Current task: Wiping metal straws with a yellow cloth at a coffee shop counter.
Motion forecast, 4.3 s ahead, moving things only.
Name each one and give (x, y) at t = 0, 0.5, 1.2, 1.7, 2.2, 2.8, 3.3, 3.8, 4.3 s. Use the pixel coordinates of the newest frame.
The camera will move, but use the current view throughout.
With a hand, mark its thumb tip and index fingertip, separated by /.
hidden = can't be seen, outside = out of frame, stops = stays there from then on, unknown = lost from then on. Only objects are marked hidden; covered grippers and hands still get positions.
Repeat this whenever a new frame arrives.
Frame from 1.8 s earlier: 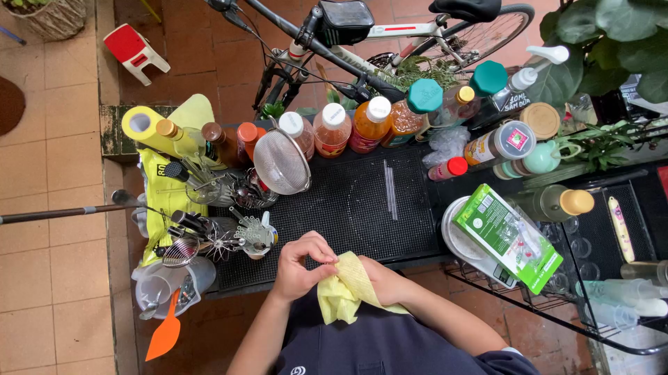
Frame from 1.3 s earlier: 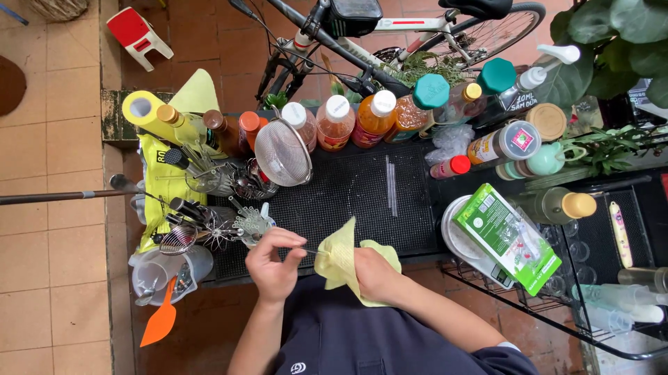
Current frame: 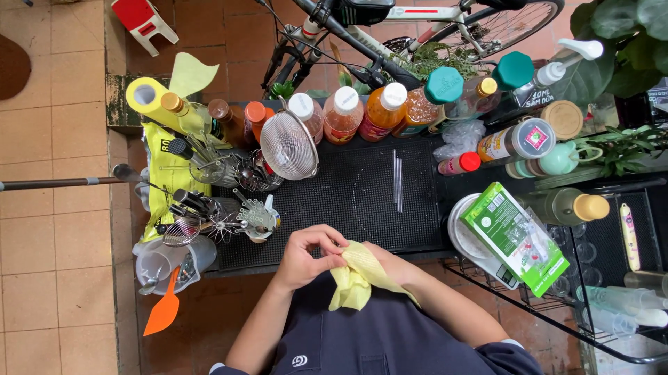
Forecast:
yellow cloth: (359, 276) (352, 244) (359, 283) (364, 285) (361, 281) (351, 246) (352, 275) (359, 274) (346, 256)
thin shiny straw: (325, 246) (325, 240) (309, 257) (318, 260) (315, 252) (311, 242) (313, 252) hidden hidden
left hand: (342, 261)/(337, 255) (326, 237)/(316, 231) (277, 243)/(286, 242) (295, 250)/(303, 250) (332, 262)/(332, 257) (299, 235)/(290, 231) (295, 241)/(298, 238) (333, 263)/(336, 257) (329, 252)/(318, 247)
right hand: (349, 267)/(337, 267) (346, 256)/(336, 244) (350, 282)/(336, 274) (355, 273)/(341, 271) (351, 268)/(338, 261) (343, 259)/(331, 249) (343, 282)/(334, 270) (352, 271)/(339, 260) (342, 271)/(331, 261)

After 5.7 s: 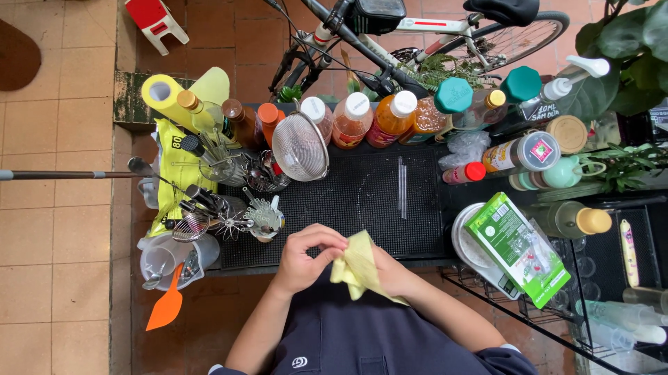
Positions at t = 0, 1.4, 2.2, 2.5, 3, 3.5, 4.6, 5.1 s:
yellow cloth: (358, 266) (374, 256) (377, 240) (379, 230) (366, 237) (351, 251) stops
thin shiny straw: hidden (354, 219) hidden hidden hidden (332, 211) (329, 218) (326, 214)
left hand: (340, 250)/(342, 246) (352, 250)/(354, 208) (370, 287)/(354, 238) (367, 280)/(341, 223) (363, 271)/(337, 221) (361, 279)/(327, 217) (363, 266)/(321, 221) (358, 257)/(317, 207)
right hand: (347, 268)/(340, 254) (370, 238)/(357, 235) (388, 209)/(364, 206) (396, 211)/(371, 203) (371, 234)/(363, 212) (343, 265)/(334, 230) (342, 264)/(333, 244) (349, 265)/(339, 249)

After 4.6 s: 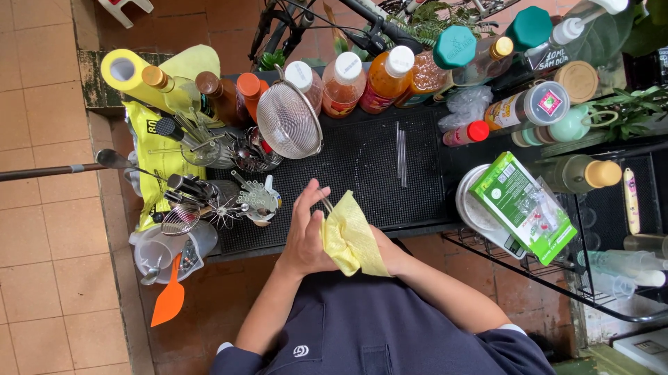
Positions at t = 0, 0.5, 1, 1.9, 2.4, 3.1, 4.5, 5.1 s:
yellow cloth: (351, 236) (351, 236) (358, 245) (358, 242) (361, 225) (325, 237) (350, 220) (355, 263)
thin shiny straw: (327, 203) (323, 200) (335, 204) (337, 197) (356, 266) (284, 201) (306, 225) (325, 250)
left hand: (365, 251)/(318, 212) (360, 242)/(313, 196) (366, 268)/(335, 206) (362, 280)/(335, 210) (357, 278)/(338, 208) (328, 230)/(264, 202) (289, 220)/(270, 214) (299, 241)/(295, 223)
right hand: (344, 249)/(333, 229) (351, 249)/(339, 233) (352, 243)/(338, 212) (349, 233)/(336, 211) (358, 202)/(343, 192) (327, 245)/(313, 232) (340, 244)/(331, 228) (354, 263)/(342, 261)

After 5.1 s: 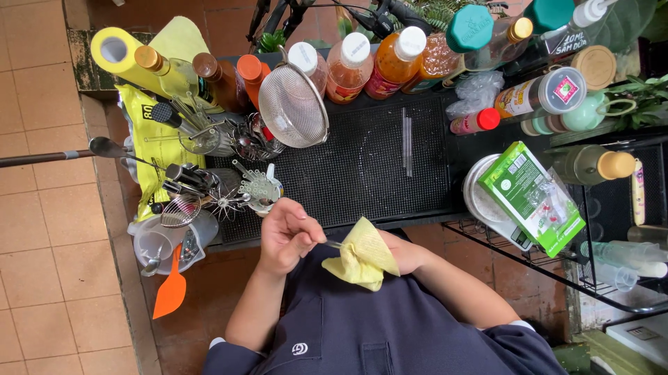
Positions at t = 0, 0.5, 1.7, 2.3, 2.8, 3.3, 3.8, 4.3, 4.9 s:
yellow cloth: (361, 256) (360, 247) (358, 276) (353, 262) (336, 221) (343, 218) (349, 262) (361, 260) (363, 216)
thin shiny straw: (332, 244) hidden (314, 249) (330, 236) (313, 223) (296, 210) (320, 247) (328, 236) (338, 223)
left hand: (306, 235)/(302, 216) (341, 235)/(337, 217) (272, 233)/(271, 212) (319, 228)/(310, 214) (324, 209)/(310, 201) (267, 195)/(245, 194) (294, 236)/(295, 215) (341, 242)/(340, 224) (339, 223)/(318, 216)
right hand: (361, 256)/(347, 254) (355, 245)/(340, 237) (355, 273)/(342, 276) (352, 250)/(338, 247) (327, 233)/(320, 226) (332, 245)/(327, 229) (350, 272)/(338, 265) (359, 263)/(343, 253) (353, 242)/(346, 224)

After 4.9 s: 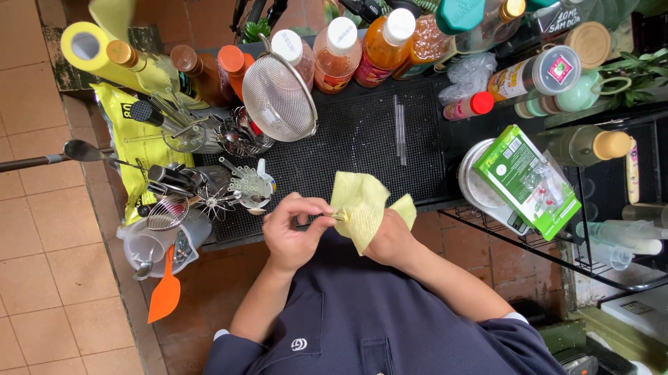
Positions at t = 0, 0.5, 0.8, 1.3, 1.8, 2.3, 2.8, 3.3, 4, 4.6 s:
yellow cloth: (361, 207) (360, 239) (364, 255) (364, 248) (366, 203) (371, 216) (377, 232) (382, 216) (417, 209) (433, 217)
thin shiny straw: (336, 216) (323, 229) (339, 237) (342, 225) (344, 213) (339, 214) (368, 218) (375, 201) (384, 177) (405, 143)
left hand: (336, 216)/(315, 210) (293, 223)/(287, 203) (326, 229)/(326, 230) (354, 245)/(352, 234) (346, 215)/(334, 205) (318, 212)/(315, 203) (364, 218)/(363, 213) (383, 219)/(375, 209) (337, 177)/(335, 172) (402, 162)/(403, 158)
right hand: (352, 235)/(344, 217) (363, 256)/(348, 244) (365, 260)/(348, 254) (363, 253)/(345, 244) (358, 232)/(349, 214) (366, 240)/(355, 225) (375, 247)/(362, 235) (377, 237)/(361, 220) (414, 221)/(403, 213) (436, 235)/(424, 226)

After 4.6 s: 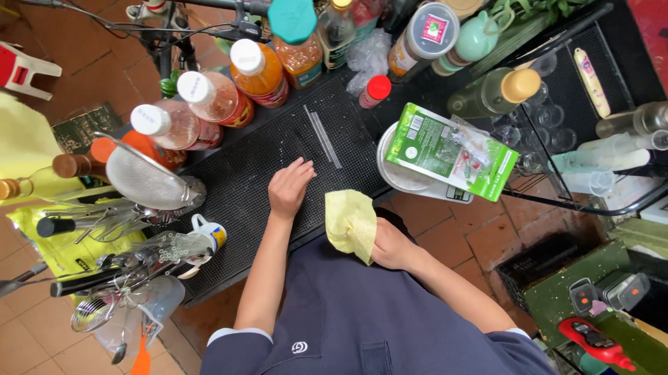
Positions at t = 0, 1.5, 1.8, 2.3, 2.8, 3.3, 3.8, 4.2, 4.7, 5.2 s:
yellow cloth: (351, 222) (312, 214) (298, 224) (290, 230) (287, 229) (288, 239) (300, 215) (303, 251) (284, 242) (269, 263)
thin shiny straw: (302, 156) (314, 139) stops
thin dark metal straw: hidden hidden hidden hidden (162, 271) hidden hidden hidden hidden (206, 267)
left hand: (312, 173)/(310, 170) (227, 226)/(218, 221) (201, 238)/(183, 235) (188, 235)/(186, 238) (170, 251)/(160, 260) (253, 257)/(251, 254) (275, 267)/(268, 262) (268, 248)/(259, 248) (245, 254)/(234, 261) (148, 265)/(161, 273)
right hand: (357, 239)/(345, 233) (319, 223)/(304, 218) (305, 233)/(288, 225) (295, 236)/(281, 235) (292, 235)/(278, 236) (286, 248)/(272, 244) (309, 209)/(294, 204) (295, 249)/(287, 253) (278, 260)/(273, 257) (268, 271)/(256, 266)

